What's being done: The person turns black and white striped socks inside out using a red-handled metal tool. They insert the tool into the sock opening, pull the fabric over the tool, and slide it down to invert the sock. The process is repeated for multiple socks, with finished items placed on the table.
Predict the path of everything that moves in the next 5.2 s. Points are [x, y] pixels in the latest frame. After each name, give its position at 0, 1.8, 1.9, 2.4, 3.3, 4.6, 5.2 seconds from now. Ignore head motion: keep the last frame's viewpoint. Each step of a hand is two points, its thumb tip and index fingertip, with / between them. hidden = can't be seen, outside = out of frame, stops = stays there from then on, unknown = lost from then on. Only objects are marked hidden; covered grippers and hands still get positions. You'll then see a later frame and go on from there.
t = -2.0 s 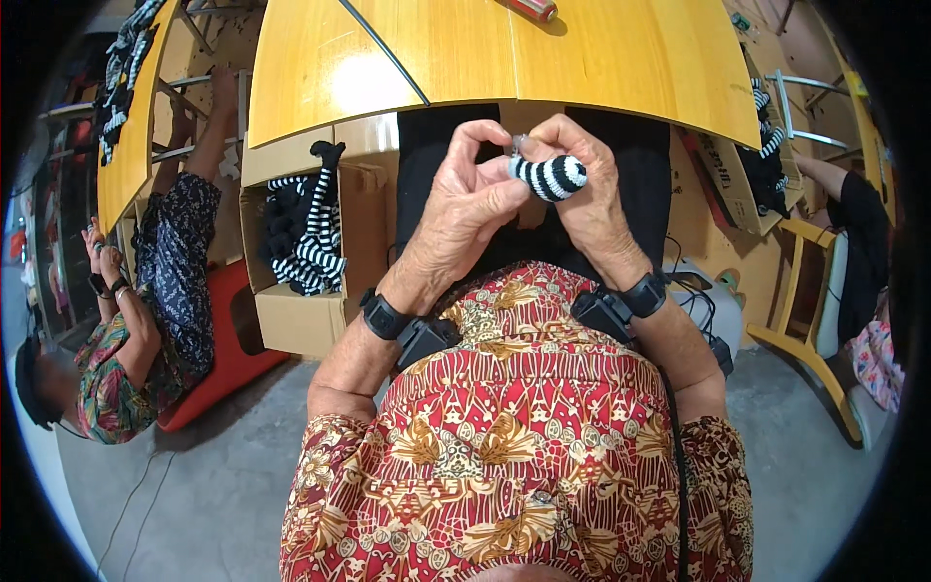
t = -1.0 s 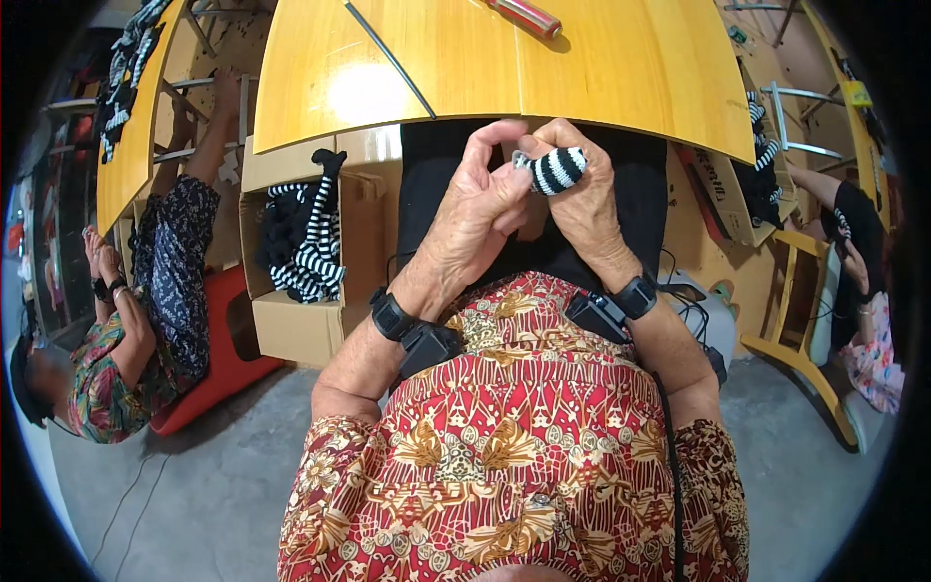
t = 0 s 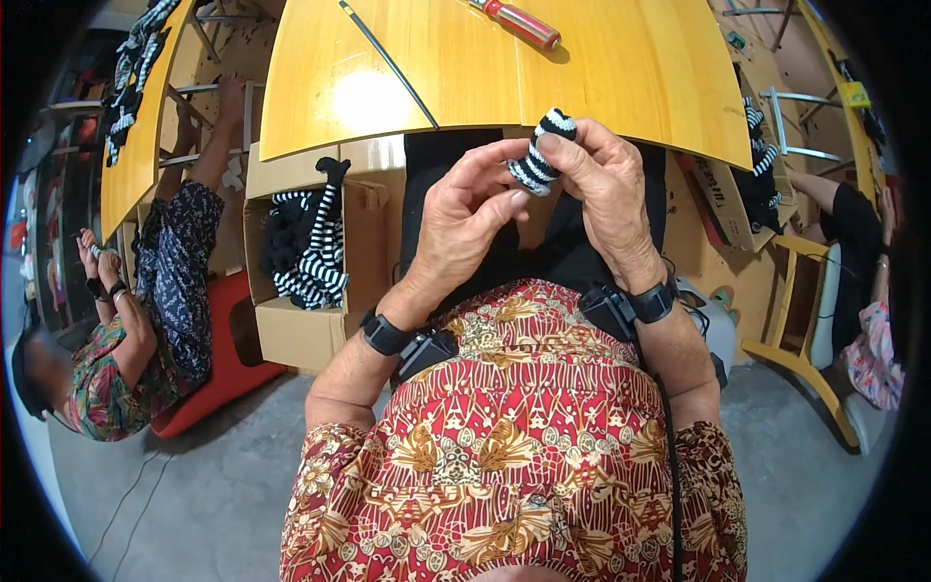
black and white striped sock: [543, 151] [521, 187] [525, 180] [528, 182] [542, 179] [522, 230] [500, 178]
left hand: [526, 192]/[521, 147] [490, 172]/[490, 173] [486, 168]/[489, 171] [502, 177]/[499, 137] [523, 204]/[519, 145] [507, 253]/[493, 136] [472, 175]/[483, 118]
right hand: [550, 143]/[544, 149] [520, 177]/[523, 187] [525, 171]/[526, 183] [527, 157]/[533, 168] [508, 179]/[509, 167] [497, 195]/[498, 193] [508, 181]/[498, 182]

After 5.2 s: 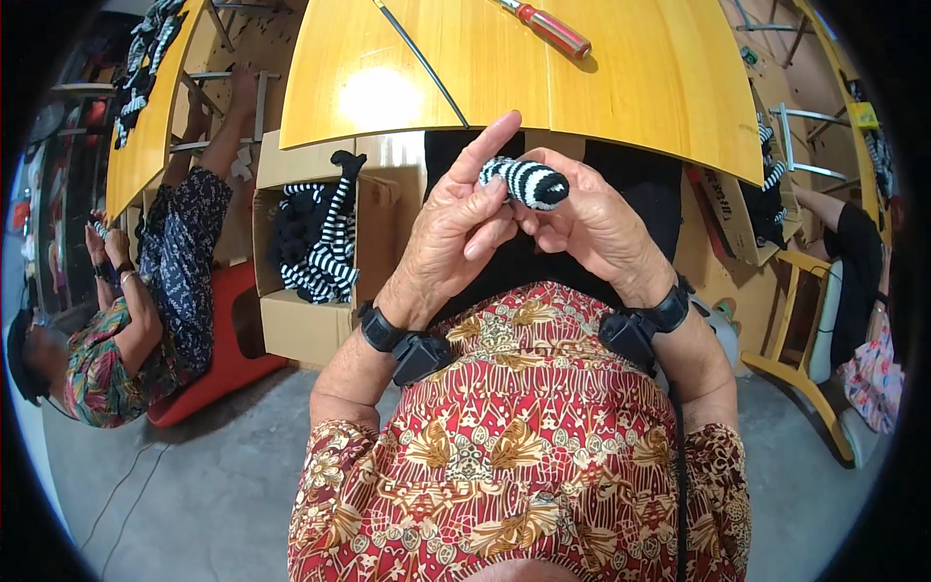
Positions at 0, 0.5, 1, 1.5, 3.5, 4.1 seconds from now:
black and white striped sock: [524, 182] [521, 216] [592, 302] [563, 171] [415, 133] [425, 134]
red-handled long screwdriver: [534, 19] [534, 19] [534, 19] [534, 19] [612, 175] [606, 172]
left hand: [499, 178]/[508, 122] [507, 189]/[527, 144] [553, 318]/[589, 236] [520, 184]/[531, 136] [404, 145]/[425, 112] [408, 144]/[434, 116]
right hand: [532, 186]/[521, 186] [547, 183]/[536, 182] [538, 242]/[545, 234] [561, 177]/[547, 159] [729, 275]/[730, 208] [729, 266]/[728, 205]

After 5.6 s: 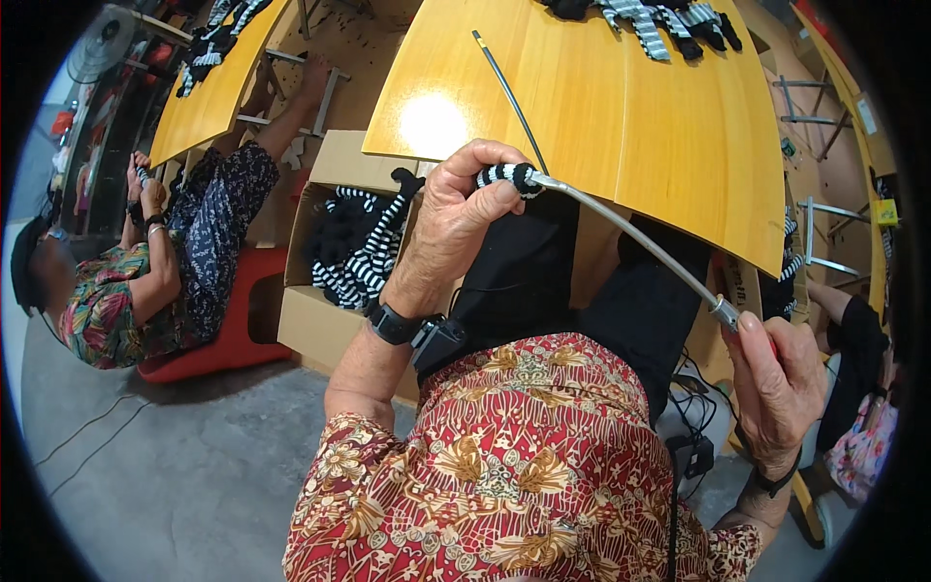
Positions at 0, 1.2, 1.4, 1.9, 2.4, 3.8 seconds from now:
black and white striped sock: [509, 178] [516, 177] [505, 177] [509, 176] [515, 180] [476, 154]
red-handled long screwdriver: [658, 253] [660, 254] [667, 238] [661, 247] [658, 249] [600, 230]
left hand: [511, 190]/[520, 165] [512, 188]/[524, 163] [500, 184]/[514, 163] [502, 181]/[518, 163] [516, 186]/[528, 166] [505, 163]/[486, 129]
right hand: [738, 353]/[744, 318] [743, 340]/[746, 307] [747, 340]/[753, 309] [738, 346]/[743, 317] [742, 343]/[740, 308] [669, 339]/[663, 294]

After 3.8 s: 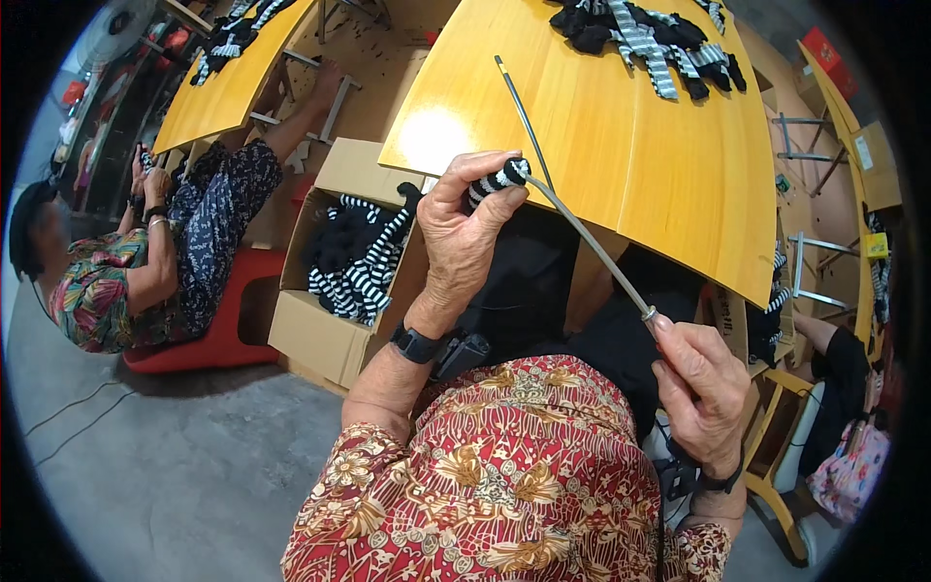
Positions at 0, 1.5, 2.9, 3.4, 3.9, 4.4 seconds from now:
black and white striped sock: [498, 180] [520, 214] [510, 209] [510, 213] [514, 220] [515, 227]
red-handled long screwdriver: [607, 260] [630, 283] [640, 281] [621, 293] [623, 298] [639, 305]
left hand: [523, 192]/[509, 158] [511, 191]/[533, 208] [524, 236]/[524, 193] [523, 241]/[527, 203] [524, 246]/[528, 204] [533, 255]/[539, 216]
right hand: [663, 363]/[661, 321] [703, 350]/[690, 313] [705, 369]/[687, 328] [704, 372]/[678, 343] [708, 369]/[679, 343] [712, 357]/[679, 337]

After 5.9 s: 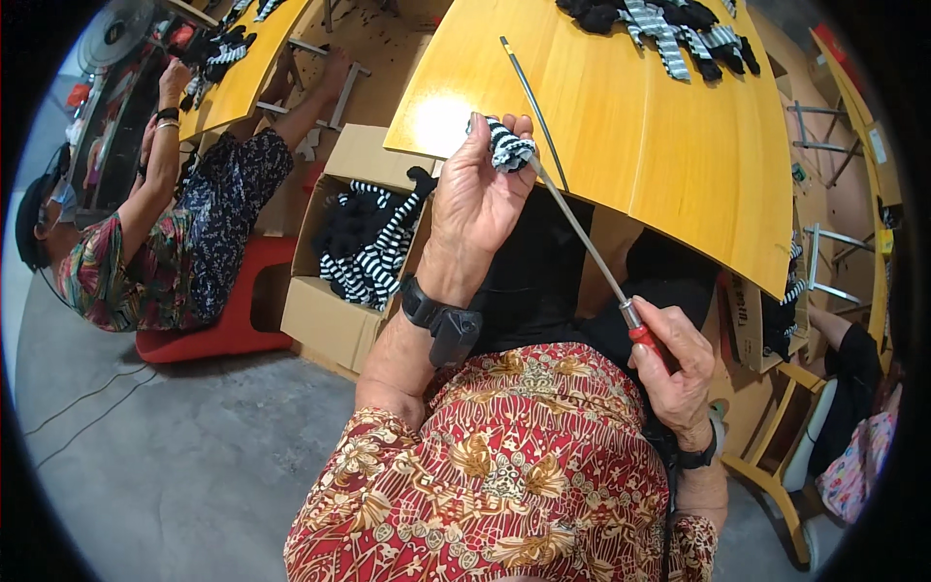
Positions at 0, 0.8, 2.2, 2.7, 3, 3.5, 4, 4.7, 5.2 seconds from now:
black and white striped sock: [503, 144] [541, 101] [584, 123] [609, 86] [632, 82] [632, 72] [568, 54] [625, 97] [592, 71]
red-handled long screwdriver: [604, 268] [607, 231] [620, 226] [634, 213] [643, 213] [643, 226] [626, 195] [653, 221] [638, 220]
left hand: [468, 116]/[493, 119] [548, 100]/[567, 92] [528, 50]/[578, 41] outside [590, 6]/outside [601, 23]/[630, 2] outside [596, 9]/[674, 14] outside
right hand: [644, 349]/[642, 302] [633, 321]/[636, 276] [639, 310]/[640, 251] [643, 311]/[656, 262] [645, 301]/[656, 246] [641, 274]/[659, 223] [623, 290]/[650, 226] [650, 277]/[670, 218] [636, 273]/[654, 213]

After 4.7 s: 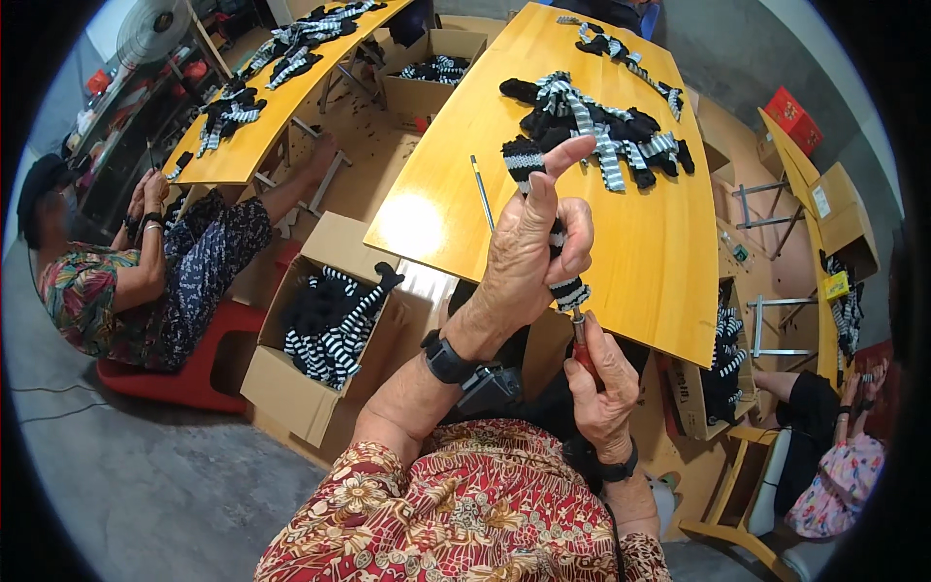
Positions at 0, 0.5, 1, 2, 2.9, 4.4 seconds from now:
black and white striped sock: [553, 230] [533, 210] [526, 210] [515, 222] [526, 215] [549, 227]
left hand: [538, 173]/[600, 158] [497, 144]/[559, 145] [500, 154]/[556, 144] [471, 160]/[502, 144] [489, 162]/[526, 152] [519, 168]/[517, 162]
right hand: [576, 359]/[589, 313] [563, 357]/[576, 310] [568, 357]/[576, 319] [566, 354]/[570, 317] [576, 349]/[578, 315] [572, 340]/[579, 310]

